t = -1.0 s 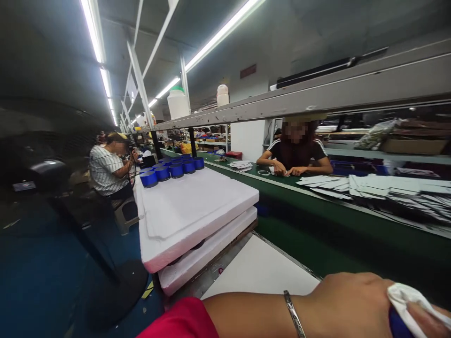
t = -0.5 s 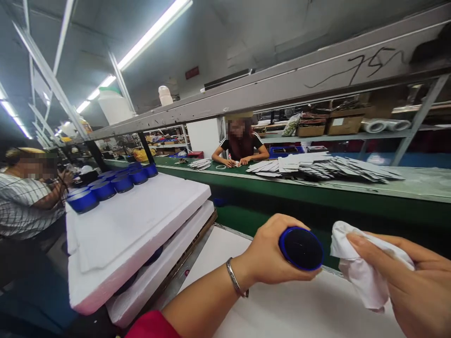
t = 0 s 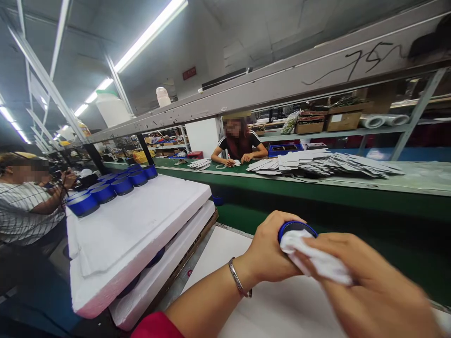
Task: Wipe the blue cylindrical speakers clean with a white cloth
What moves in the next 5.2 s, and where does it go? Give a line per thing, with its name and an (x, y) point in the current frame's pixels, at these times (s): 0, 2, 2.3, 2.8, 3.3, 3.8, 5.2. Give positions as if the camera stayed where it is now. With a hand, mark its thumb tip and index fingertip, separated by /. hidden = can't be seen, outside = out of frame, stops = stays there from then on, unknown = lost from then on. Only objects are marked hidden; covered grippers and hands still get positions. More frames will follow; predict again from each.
white cloth: (314, 255) (323, 243) (336, 247) (330, 247) (331, 247) (321, 257) (342, 256)
blue cylindrical speaker: (296, 237) (292, 234) (305, 236) (290, 228) (297, 234) (285, 226) (306, 241)
left hand: (336, 283)/(302, 225) (299, 221)/(303, 218) (293, 218)/(300, 214) (295, 216)/(289, 214) (309, 223)/(292, 216) (300, 217)/(284, 213) (315, 230)/(295, 218)
right hand: (320, 254)/(308, 244) (313, 241)/(311, 231) (323, 223)/(325, 227) (311, 235)/(312, 235) (313, 232)/(316, 236) (301, 244)/(301, 239) (316, 229)/(321, 238)

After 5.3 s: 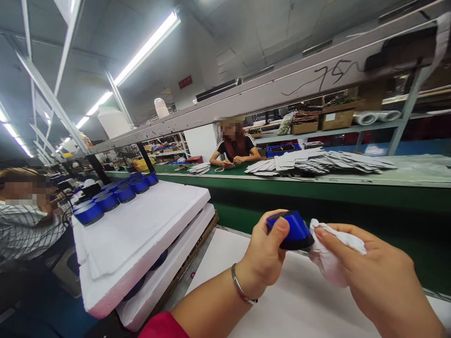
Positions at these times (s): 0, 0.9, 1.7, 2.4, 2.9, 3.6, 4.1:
white cloth: (331, 251) (339, 250) (331, 245) (334, 250) (325, 254) (311, 259) (344, 325)
blue cylindrical speaker: (290, 231) (289, 234) (282, 225) (295, 236) (263, 210) (247, 211) (247, 211)
left hand: (288, 219)/(289, 215) (284, 221)/(293, 216) (263, 203)/(293, 213) (333, 273)/(300, 216) (276, 217)/(263, 204) (315, 250)/(288, 229) (305, 284)/(315, 258)

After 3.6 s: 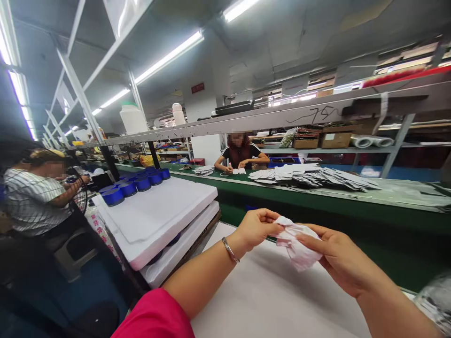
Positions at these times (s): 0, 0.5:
white cloth: (297, 242) (314, 283)
left hand: (301, 233)/(283, 222) (291, 257)/(300, 242)
right hand: (293, 227)/(290, 225) (314, 261)/(315, 272)

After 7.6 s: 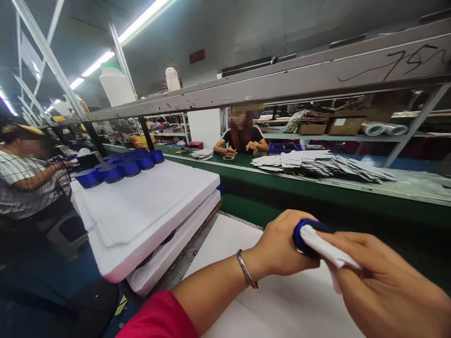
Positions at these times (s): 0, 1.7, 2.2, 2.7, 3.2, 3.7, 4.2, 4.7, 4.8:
white cloth: hidden hidden hidden (306, 259) (330, 252) (347, 250) (365, 249) (359, 243) (376, 246)
blue cylindrical speaker: (310, 238) (313, 236) (315, 237) (307, 232) (303, 234) (315, 241) (325, 239) (327, 240) (322, 234)
left hand: (326, 268)/(322, 229) (331, 264)/(314, 222) (336, 264)/(317, 220) (323, 261)/(309, 223) (327, 267)/(303, 224) (344, 279)/(312, 224) (328, 239)/(322, 223) (321, 229)/(319, 216) (316, 222)/(324, 223)

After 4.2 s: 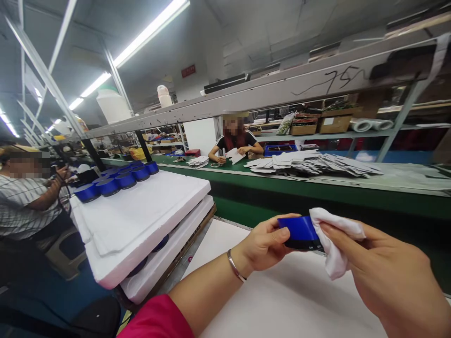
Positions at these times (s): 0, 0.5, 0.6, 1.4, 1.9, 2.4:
white cloth: (334, 238) (332, 235) (344, 235) (286, 237) (334, 245) (323, 241)
blue cylindrical speaker: (300, 233) (301, 233) (296, 229) (276, 221) (285, 224) (287, 224)
left hand: (297, 232)/(300, 219) (290, 223)/(297, 212) (286, 217)/(301, 218) (284, 201)/(277, 221) (274, 201)/(289, 213) (270, 198)/(293, 216)
right hand: (319, 221)/(321, 222) (322, 219)/(323, 221) (322, 221)/(324, 221) (301, 239)/(282, 225) (320, 236)/(316, 239) (308, 223)/(312, 222)

